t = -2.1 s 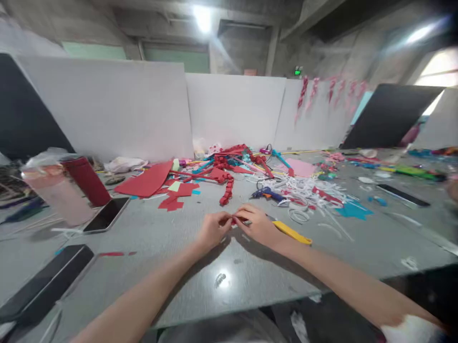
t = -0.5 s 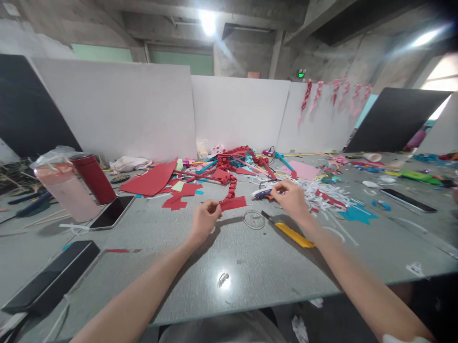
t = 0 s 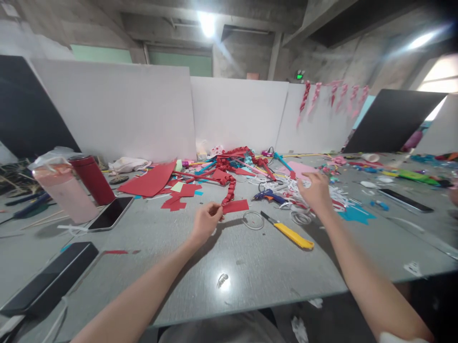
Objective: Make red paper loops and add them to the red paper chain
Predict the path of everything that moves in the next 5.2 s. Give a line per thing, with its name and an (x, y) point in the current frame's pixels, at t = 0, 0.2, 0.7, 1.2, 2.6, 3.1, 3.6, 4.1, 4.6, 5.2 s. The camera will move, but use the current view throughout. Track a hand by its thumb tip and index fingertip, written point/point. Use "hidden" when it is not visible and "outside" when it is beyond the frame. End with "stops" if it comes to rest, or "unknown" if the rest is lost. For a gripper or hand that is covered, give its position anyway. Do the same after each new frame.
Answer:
red paper strip: (235, 207) (238, 211) (241, 216) (240, 220) (239, 220) (237, 217) stops
left hand: (224, 207)/(224, 210) (227, 211)/(228, 213) (231, 214)/(231, 218) (233, 213)/(234, 219) (239, 222)/(235, 215) (236, 217)/(236, 219) (239, 221)/(237, 217) (237, 214)/(234, 215) stops
right hand: (300, 180)/(300, 175) (259, 203)/(257, 190) (240, 225)/(238, 212) (238, 227)/(235, 217) (239, 226)/(236, 224) (239, 223)/(238, 221) (241, 223)/(239, 223) (243, 217)/(240, 216) (243, 213)/(242, 217) (243, 213)/(243, 218)

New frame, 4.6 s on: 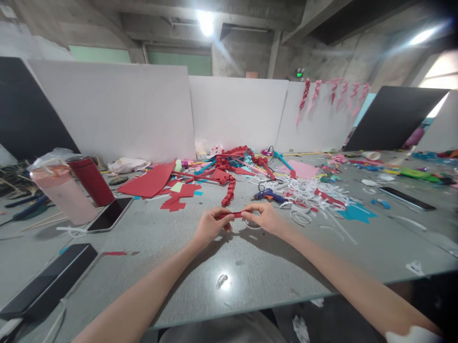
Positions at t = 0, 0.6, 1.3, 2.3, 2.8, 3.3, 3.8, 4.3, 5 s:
left hand: (236, 214)/(234, 217) (236, 215)/(234, 218) (237, 219)/(235, 226) (233, 221)/(233, 227) (229, 217)/(229, 223) (226, 211)/(226, 199) (228, 215)/(233, 211) (224, 211)/(227, 209) (226, 208)/(225, 212)
right hand: (243, 213)/(242, 217) (242, 213)/(243, 218) (239, 221)/(239, 226) (240, 223)/(243, 226) (242, 218)/(245, 222) (246, 211)/(249, 217) (249, 209)/(250, 215) (247, 211)/(247, 218) (238, 225)/(234, 216)

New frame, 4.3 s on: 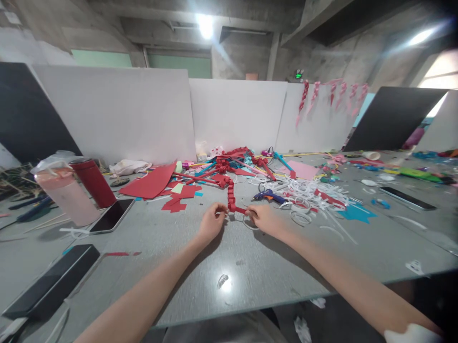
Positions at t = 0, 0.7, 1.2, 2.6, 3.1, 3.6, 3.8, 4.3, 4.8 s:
red paper strip: (240, 211) (242, 219) (236, 219) (234, 215) (237, 216) (237, 216) (235, 215) (231, 212) (228, 211)
left hand: (224, 212)/(228, 210) (226, 209)/(226, 213) (232, 210)/(233, 212) (233, 215)/(239, 209) (238, 223)/(244, 209) (241, 221)/(245, 211) (238, 219)/(240, 207) (237, 217)/(228, 196) (234, 215)/(228, 198)
right hand: (247, 211)/(248, 219) (238, 226)/(235, 216) (240, 222)/(232, 223) (240, 217)/(241, 223) (240, 214)/(242, 222) (240, 215)/(242, 223) (246, 203)/(246, 210) (267, 198)/(276, 198) (270, 197)/(274, 192)

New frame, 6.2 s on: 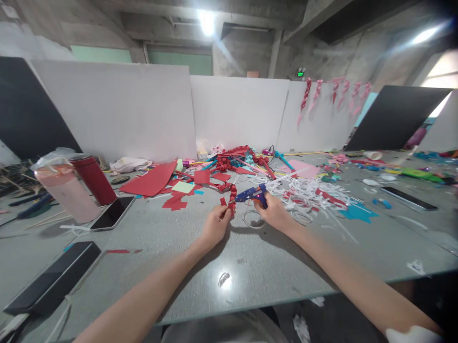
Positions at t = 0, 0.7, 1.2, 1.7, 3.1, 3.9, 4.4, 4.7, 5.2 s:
blue hot glue gun: (254, 193) (254, 194) (254, 193) (254, 193) (269, 190) (270, 195) stops
right hand: (256, 202)/(258, 200) (256, 202)/(258, 201) (257, 202)/(257, 199) (257, 201)/(257, 197) (269, 195)/(273, 195) (272, 197)/(277, 196) (242, 209)/(237, 211) stops

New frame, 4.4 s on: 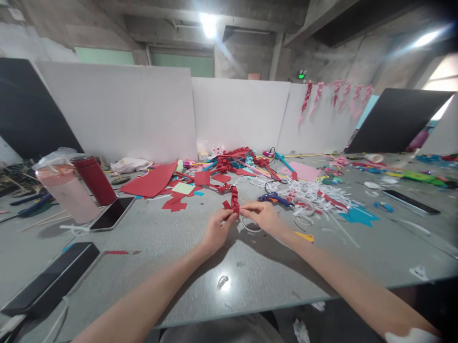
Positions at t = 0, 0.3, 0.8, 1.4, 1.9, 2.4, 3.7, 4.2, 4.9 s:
red paper strip: (230, 208) (231, 208) (231, 207) (235, 212) stops
left hand: (236, 214)/(239, 217) (237, 215)/(239, 218) (236, 213)/(237, 217) (232, 211)/(233, 212) (232, 218)/(239, 208) (233, 219)/(241, 208) (235, 210)/(236, 217) (239, 213)/(237, 217) (241, 223)/(241, 229)
right hand: (241, 211)/(237, 213) (241, 214)/(237, 215) (240, 212)/(237, 213) (239, 214)/(239, 219) (239, 216)/(243, 223) (239, 218)/(243, 224) (240, 214)/(242, 221) (242, 212)/(243, 222) (241, 212)/(241, 217)

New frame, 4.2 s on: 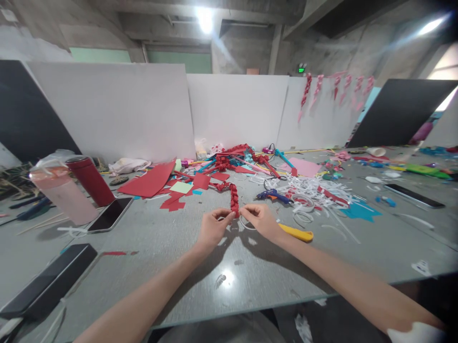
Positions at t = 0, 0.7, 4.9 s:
red paper strip: (235, 212) (237, 211) (248, 224)
left hand: (237, 212)/(236, 216) (239, 222)/(239, 228) unknown
right hand: (240, 210)/(241, 221) (239, 210)/(240, 215) (255, 227)/(255, 234)

